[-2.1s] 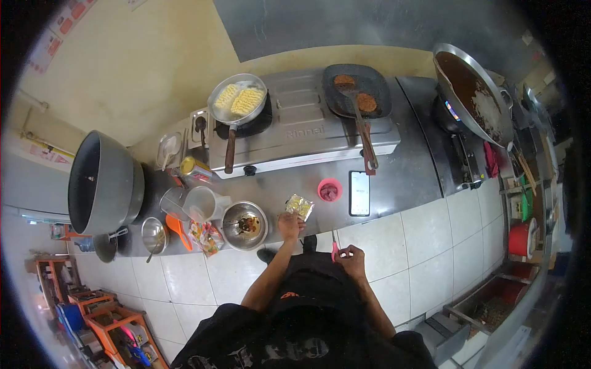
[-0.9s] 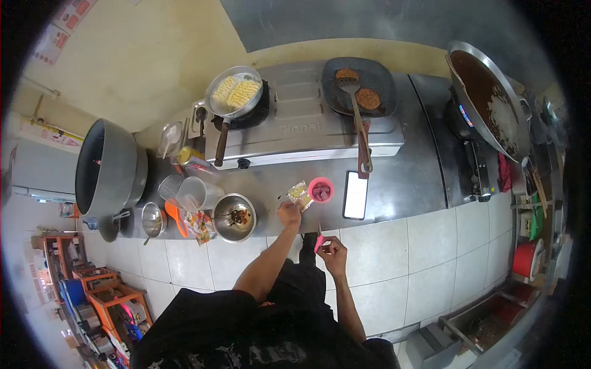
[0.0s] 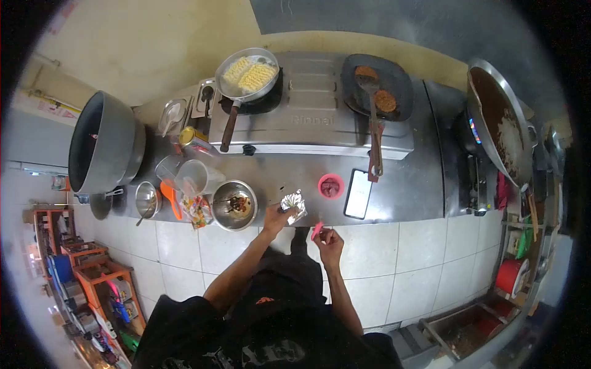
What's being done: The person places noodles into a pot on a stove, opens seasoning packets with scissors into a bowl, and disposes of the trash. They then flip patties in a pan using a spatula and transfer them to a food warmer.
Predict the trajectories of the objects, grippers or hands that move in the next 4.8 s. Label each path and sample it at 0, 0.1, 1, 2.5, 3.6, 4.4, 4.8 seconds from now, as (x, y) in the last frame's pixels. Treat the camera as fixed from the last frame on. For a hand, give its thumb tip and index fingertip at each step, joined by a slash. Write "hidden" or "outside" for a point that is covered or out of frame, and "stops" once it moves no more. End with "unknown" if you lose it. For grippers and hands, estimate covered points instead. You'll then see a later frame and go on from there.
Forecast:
pink-handled scissors: (318, 230) (314, 225) (215, 238) (125, 225) (212, 243) (291, 237) (292, 230)
silver foil seasoning packet: (294, 206) (284, 212) (171, 255) (125, 229) (194, 216) (262, 208) (269, 204)
left hand: (297, 208)/(296, 208) (286, 216)/(286, 216) (166, 255)/(168, 256) (125, 231)/(129, 224) (198, 229)/(200, 224) (267, 218)/(269, 216) (273, 216)/(276, 215)
right hand: (315, 235)/(326, 242) (304, 227)/(317, 235) (214, 244)/(221, 242) (123, 229)/(124, 220) (206, 254)/(216, 233) (285, 252)/(299, 228) (286, 243)/(301, 223)

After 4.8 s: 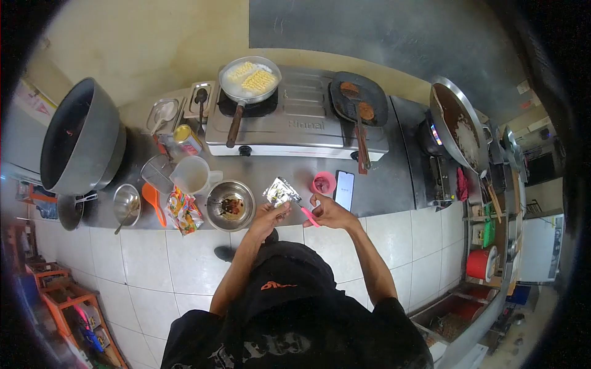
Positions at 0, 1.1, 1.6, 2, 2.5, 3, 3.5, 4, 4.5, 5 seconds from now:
pink-handled scissors: (307, 214) (291, 208) (296, 204) (287, 204) stops
silver foil seasoning packet: (282, 194) (278, 202) (277, 217) (226, 206) (227, 202) (227, 204) (227, 204) (227, 206) (227, 205) (232, 203)
left hand: (287, 205)/(288, 204) (281, 213)/(285, 212) (282, 227)/(285, 227) (228, 217)/(222, 219) (220, 207)/(221, 207) (224, 211)/(224, 204) (223, 207)/(224, 199) (226, 208)/(225, 200) (225, 209)/(226, 204) (227, 208)/(229, 199)
right hand: (305, 226)/(315, 207) (287, 214)/(299, 207) (293, 210)/(303, 206) (289, 208)/(291, 199) (237, 201)/(230, 195) (235, 202)/(231, 198) (234, 202)/(230, 199) (236, 207)/(236, 205) (239, 205)/(236, 202) (237, 203)/(235, 200)

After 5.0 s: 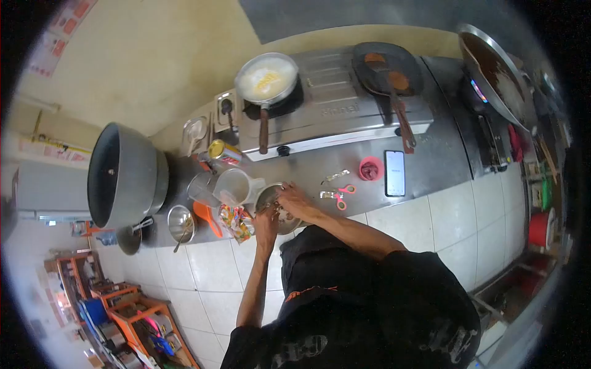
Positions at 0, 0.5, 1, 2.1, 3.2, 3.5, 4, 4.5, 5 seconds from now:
silver foil seasoning packet: (278, 208) (271, 209) (275, 208) (271, 210) (225, 231) (225, 223) (232, 218) (220, 230) (226, 238)
narrow foil packet strip: (335, 176) (335, 176) (335, 176) (335, 176) (335, 175) (337, 174) (315, 202) (283, 241) (258, 235)
left hand: (274, 214)/(275, 204) (274, 213)/(271, 205) (273, 207)/(271, 203) (270, 208)/(267, 207) (224, 230)/(225, 229) (231, 220)/(226, 216) (227, 219)/(225, 218) (221, 232)/(218, 237) (225, 239)/(218, 242)
right hand: (283, 206)/(281, 203) (280, 217)/(281, 214) (281, 208)/(282, 207) (280, 212)/(277, 206) (334, 170)/(335, 168) (340, 172)/(339, 169) (339, 169)/(335, 160) (272, 227)/(269, 212) (246, 241)/(251, 228)

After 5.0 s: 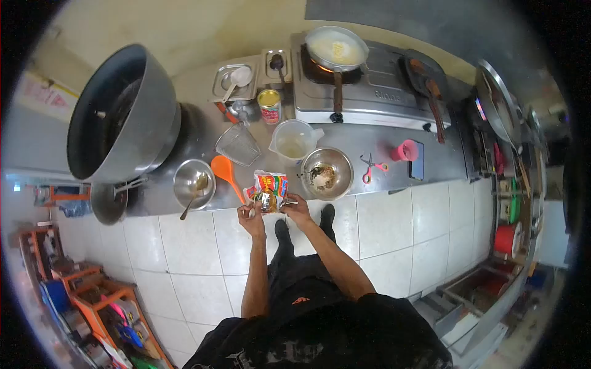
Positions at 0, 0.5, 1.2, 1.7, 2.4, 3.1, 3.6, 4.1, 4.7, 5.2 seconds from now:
silver foil seasoning packet: (261, 202) (271, 220) (422, 297) (482, 295) (466, 327) (455, 345) hidden hidden hidden hidden
colorful instant noodle wrapper: (268, 190) (285, 210) (428, 294) (480, 298) (463, 342) (451, 347) hidden hidden hidden hidden
narrow foil packet strip: (289, 203) (335, 254) (421, 332) (422, 358) hidden hidden hidden hidden hidden hidden
gray trash bin lid: hidden (444, 323) (444, 323) (444, 323) (445, 325) (450, 336) (451, 329) (461, 325) hidden hidden
wire strainer with wooden handle and fried pieces: hidden hidden (509, 135) (509, 135) (509, 135) (509, 135) (509, 135) (509, 135) (509, 135) (524, 143)
left hand: (260, 203)/(249, 207) (271, 222)/(262, 221) (421, 300)/(421, 296) (484, 295)/(485, 289) (467, 340)/(469, 337) (456, 345)/(459, 343) (448, 340)/(448, 339) (483, 303)/(482, 303) (506, 223)/(503, 222) (498, 192)/(495, 191)
right hand: (280, 208)/(285, 194) (339, 262)/(345, 247) (427, 336)/(430, 332) (431, 358)/(428, 359) (430, 346)/(425, 350) (436, 349)/(432, 350) (435, 345)/(434, 342) (452, 324)/(450, 324) (534, 203)/(538, 201) (538, 186)/(537, 182)

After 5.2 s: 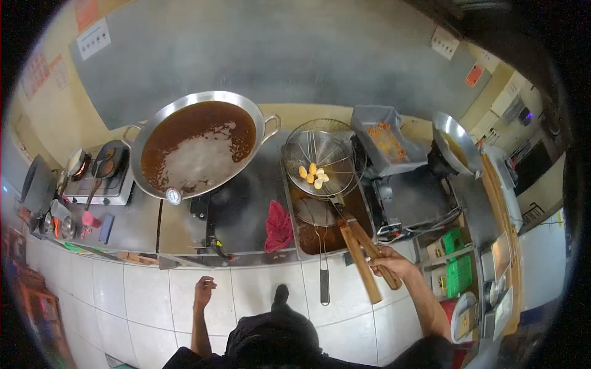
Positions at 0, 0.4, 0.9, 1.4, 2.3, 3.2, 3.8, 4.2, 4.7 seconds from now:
wire strainer with wooden handle and fried pieces: (325, 177) (334, 194) (214, 139) (200, 171) (203, 179) stops
left hand: (213, 280)/(213, 278) (239, 312)/(239, 311) (187, 329)/(188, 327) outside (104, 352)/(107, 353) (88, 329)/(91, 330) (74, 297)/(77, 298) (70, 284)/(73, 285) (73, 293)/(75, 293)
right hand: (371, 264)/(368, 256) (387, 346)/(391, 325) (239, 275)/(246, 271) (195, 211)/(196, 217) (203, 248)/(203, 248) (88, 240)/(89, 231) (89, 234)/(91, 228) stops

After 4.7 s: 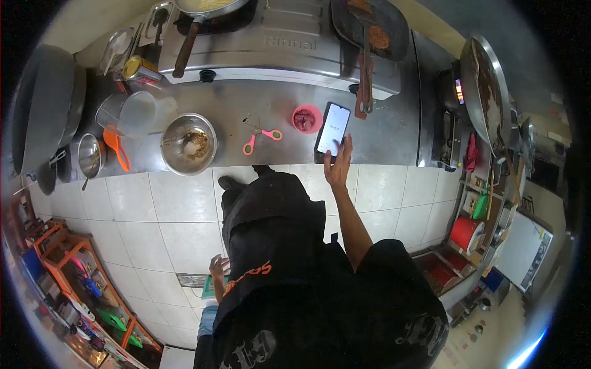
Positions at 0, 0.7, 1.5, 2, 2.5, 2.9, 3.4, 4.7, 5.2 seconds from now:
left hand: (220, 256)/(219, 252) (218, 253)/(218, 250) (224, 254)/(225, 251) (220, 250)/(219, 247) (222, 249)/(221, 246) (223, 250)/(222, 246) (216, 243)/(216, 239) (360, 95)/(347, 110) (373, 77)/(365, 80)
right hand: (329, 151)/(335, 140) (340, 137)/(344, 123) (342, 141)/(339, 130) (344, 142)/(345, 132) (341, 143)/(345, 133) (342, 144)/(344, 134) (343, 144)/(343, 138) (341, 156)/(346, 147) (344, 163)/(356, 152)

